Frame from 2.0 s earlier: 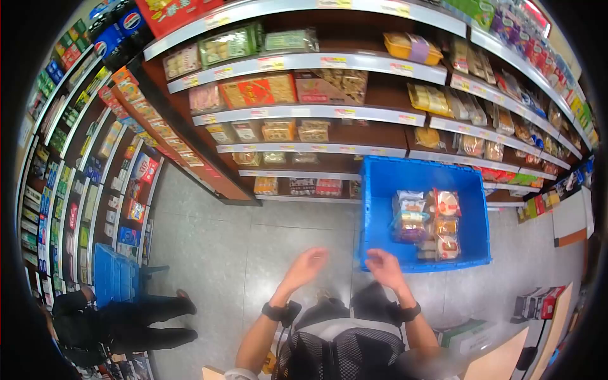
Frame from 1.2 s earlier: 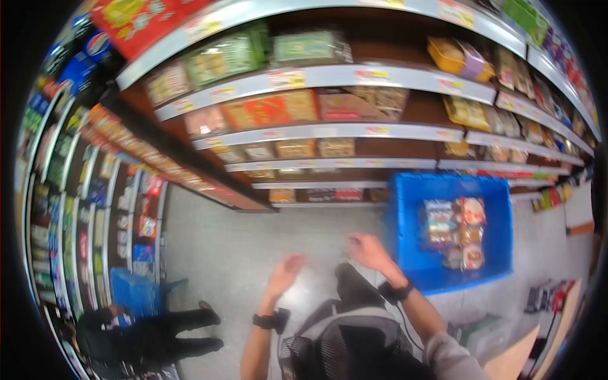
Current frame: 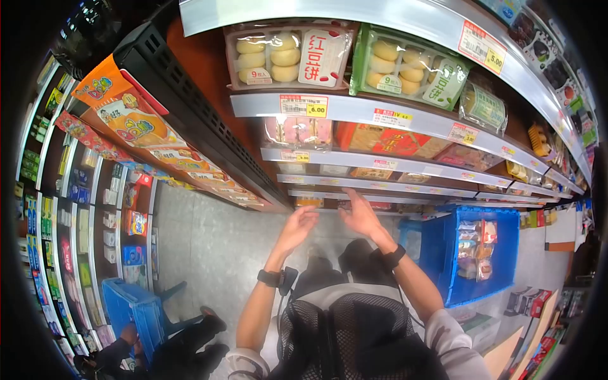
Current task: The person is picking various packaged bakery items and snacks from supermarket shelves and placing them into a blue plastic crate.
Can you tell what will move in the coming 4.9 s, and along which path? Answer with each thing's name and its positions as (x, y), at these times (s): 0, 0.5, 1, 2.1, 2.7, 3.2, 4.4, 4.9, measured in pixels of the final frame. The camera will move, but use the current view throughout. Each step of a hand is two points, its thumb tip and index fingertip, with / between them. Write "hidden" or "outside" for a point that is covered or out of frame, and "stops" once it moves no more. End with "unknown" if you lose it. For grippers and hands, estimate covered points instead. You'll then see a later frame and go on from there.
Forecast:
clear box of brown snack bars: (334, 171) (334, 171) (334, 171) (334, 172) (341, 174) (350, 213) (470, 320) (495, 302)
left hand: (314, 220)/(314, 205) (323, 189)/(315, 165) (327, 180)/(321, 162) (326, 194)/(319, 170) (320, 193)/(322, 175) (321, 225)/(325, 195) (458, 325)/(469, 306) (486, 310)/(495, 291)
right hand: (340, 208)/(344, 187) (343, 175)/(351, 167) (343, 172)/(348, 162) (344, 177)/(352, 166) (349, 179)/(356, 167) (364, 225)/(374, 201) (472, 326)/(486, 310) (494, 312)/(505, 296)

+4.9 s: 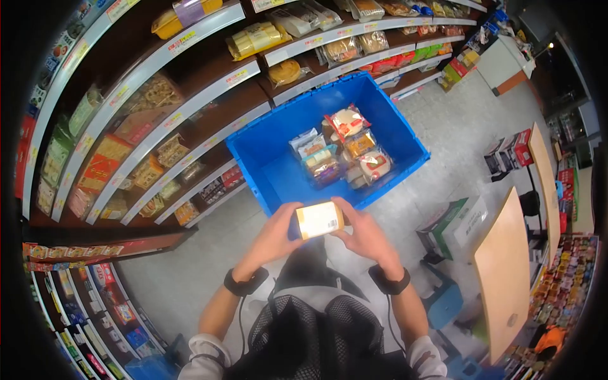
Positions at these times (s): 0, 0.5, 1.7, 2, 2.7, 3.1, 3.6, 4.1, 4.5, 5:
clear box of brown snack bars: (317, 219) (336, 172) (334, 179) (329, 186) (331, 182) (334, 187) stops
left hand: (306, 239)/(300, 205) (328, 189)/(320, 170) (338, 189)/(327, 175) (321, 201)/(316, 185) (324, 198)/(314, 186) (327, 200)/(315, 191) (315, 189)/(306, 183) (301, 205)/(292, 195) (236, 274)/(230, 261) (187, 288)/(182, 278)
right hand: (335, 233)/(336, 200) (350, 177)/(345, 153) (343, 182)/(330, 168) (343, 187)/(337, 174) (349, 189)/(334, 176) (352, 187)/(345, 186) (351, 176)/(341, 171) (325, 186)/(316, 176) (253, 256)/(246, 246) (194, 262)/(191, 256)

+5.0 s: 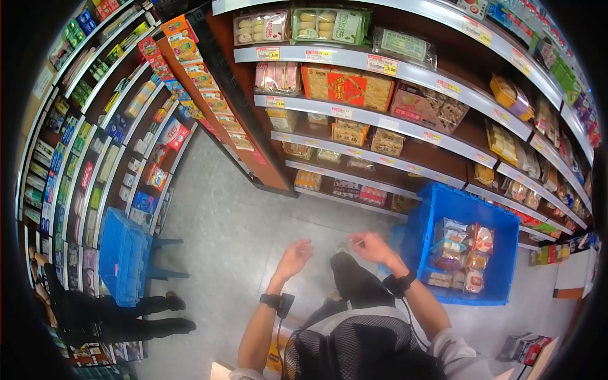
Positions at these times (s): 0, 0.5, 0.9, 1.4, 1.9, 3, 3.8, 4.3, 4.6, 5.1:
clear box of pale pastry squares with yellow label: (281, 119) (281, 119) (281, 119) (280, 126) (278, 128) (294, 144) (370, 256) (431, 284) (468, 287) (478, 274)
left hand: (309, 251)/(310, 239) (296, 187)/(296, 178) (279, 153)/(280, 144) (274, 132)/(265, 117) (273, 134)/(267, 119) (280, 151)/(283, 128) (354, 262)/(363, 237) (414, 289)/(423, 264) (455, 291)/(463, 267) (475, 279)/(474, 257)
right hand: (355, 244)/(351, 236) (329, 181)/(325, 173) (300, 146)/(303, 133) (278, 124)/(294, 116) (277, 119)/(285, 114) (293, 145)/(310, 132) (381, 278)/(405, 255) (438, 301)/(458, 278) (472, 300)/(486, 280) (485, 283)/(488, 265)

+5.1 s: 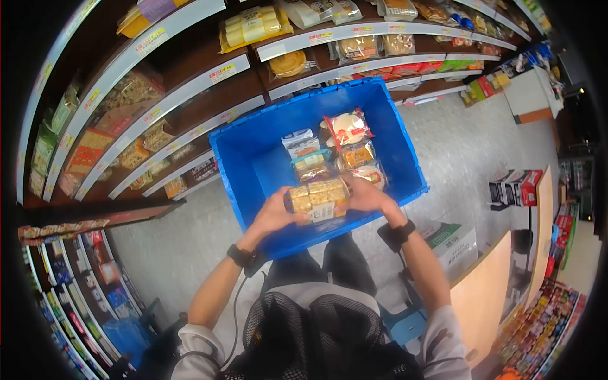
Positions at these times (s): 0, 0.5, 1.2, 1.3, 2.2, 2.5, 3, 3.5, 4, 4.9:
left hand: (307, 217)/(295, 186) (314, 197)/(303, 184) (310, 198)/(305, 198) (312, 195)/(307, 196) (312, 206)/(313, 201) (312, 205)/(312, 200) (314, 218)/(315, 208) (290, 248)/(293, 235) (304, 266)/(305, 253) (435, 195)/(435, 184)
right hand: (338, 207)/(335, 177) (335, 189)/(329, 176) (328, 197)/(335, 190) (328, 196)/(335, 188) (336, 185)/(336, 176) (337, 183)/(333, 172) (329, 205)/(323, 192) (316, 238)/(313, 225) (341, 246)/(339, 231) (454, 195)/(455, 177)

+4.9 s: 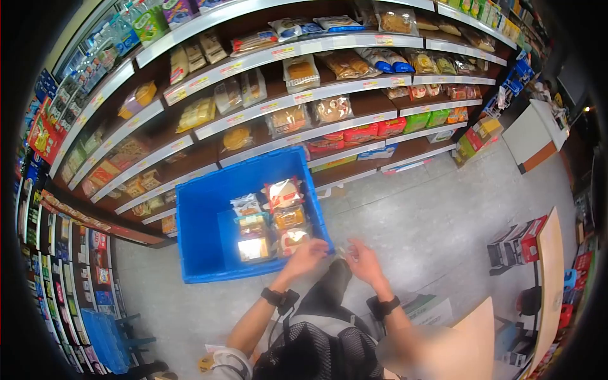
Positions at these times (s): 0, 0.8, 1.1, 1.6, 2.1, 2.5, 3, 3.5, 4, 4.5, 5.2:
round spiral pastry in clear bag: (333, 109) (333, 109) (333, 109) hidden hidden hidden (354, 130) (380, 180) (347, 205) (267, 243) (244, 225)
left hand: (322, 253)/(326, 242) (348, 168)/(348, 163) (342, 140)/(341, 140) (334, 127)/(330, 127) (324, 124)/(319, 122) (320, 124)/(315, 122) (342, 133)/(334, 129) (364, 183)/(355, 177) (333, 220)/(319, 205) (256, 258)/(245, 242) (233, 239)/(230, 225)
right hand: (348, 253)/(352, 235) (382, 169)/(380, 163) (374, 135)/(370, 130) (355, 112)/(356, 110) (348, 112)/(347, 111) (347, 109)/(346, 108) (370, 128)/(368, 130) (396, 179)/(398, 182) (370, 200)/(373, 202) (290, 239)/(296, 237) (260, 222)/(267, 220)

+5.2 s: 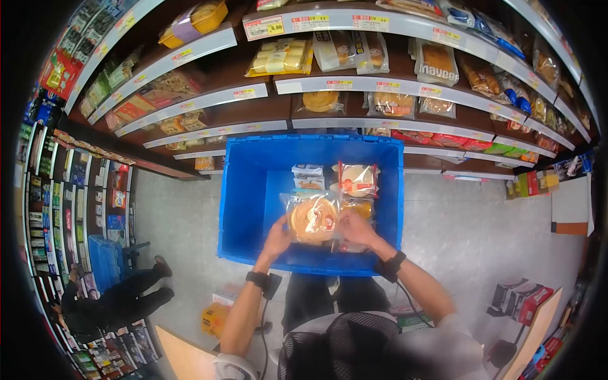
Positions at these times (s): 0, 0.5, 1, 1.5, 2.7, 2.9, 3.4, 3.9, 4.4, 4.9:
round spiral pastry in clear bag: (313, 218) (312, 182) stops
left hand: (295, 231)/(294, 212) (293, 189)/(291, 176) (298, 178)/(296, 174) (290, 182)/(287, 176) (408, 255)/(407, 249) (421, 243)/(419, 238) (426, 188)/(423, 185) (419, 160)/(417, 159) (404, 119)/(400, 116) (375, 114)/(371, 103)
right hand: (335, 223)/(342, 220) (326, 187)/(333, 188) (323, 181)/(333, 180) (326, 188)/(339, 182) (426, 256)/(427, 248) (448, 248)/(449, 239) (456, 211)/(455, 205) (444, 177)/(441, 172) (439, 129)/(436, 122) (417, 111)/(414, 109)

